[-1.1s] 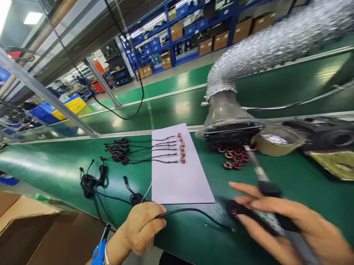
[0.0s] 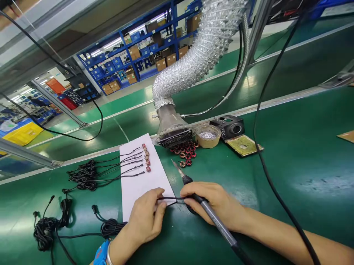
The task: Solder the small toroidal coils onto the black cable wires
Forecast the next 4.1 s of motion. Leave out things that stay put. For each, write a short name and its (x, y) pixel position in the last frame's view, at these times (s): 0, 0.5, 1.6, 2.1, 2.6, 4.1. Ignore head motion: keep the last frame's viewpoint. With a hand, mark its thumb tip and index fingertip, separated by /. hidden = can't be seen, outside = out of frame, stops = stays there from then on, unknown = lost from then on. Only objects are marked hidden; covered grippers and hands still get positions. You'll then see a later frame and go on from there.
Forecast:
soldering iron: (207, 208) (208, 200) (200, 208) (213, 194) (209, 193) (206, 201)
bundled black cable: (113, 228) (116, 223) (103, 224) (108, 219) stops
left hand: (159, 202)/(162, 191) (115, 229)/(122, 216) (183, 223)/(185, 187) (181, 194)/(186, 197) (180, 196)/(183, 196) (179, 203)/(178, 210)
right hand: (191, 195)/(185, 197) (192, 192)/(185, 189) (189, 204)/(181, 204) (192, 191)/(191, 178) (187, 191)/(187, 180) (186, 201)/(181, 188)

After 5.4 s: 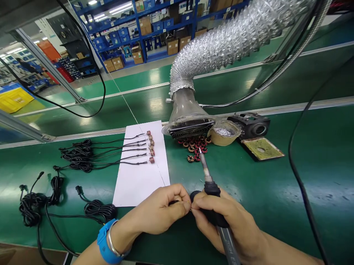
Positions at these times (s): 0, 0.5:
soldering iron: (218, 213) (206, 209)
right hand: (202, 209)/(196, 207) (199, 201)/(186, 199)

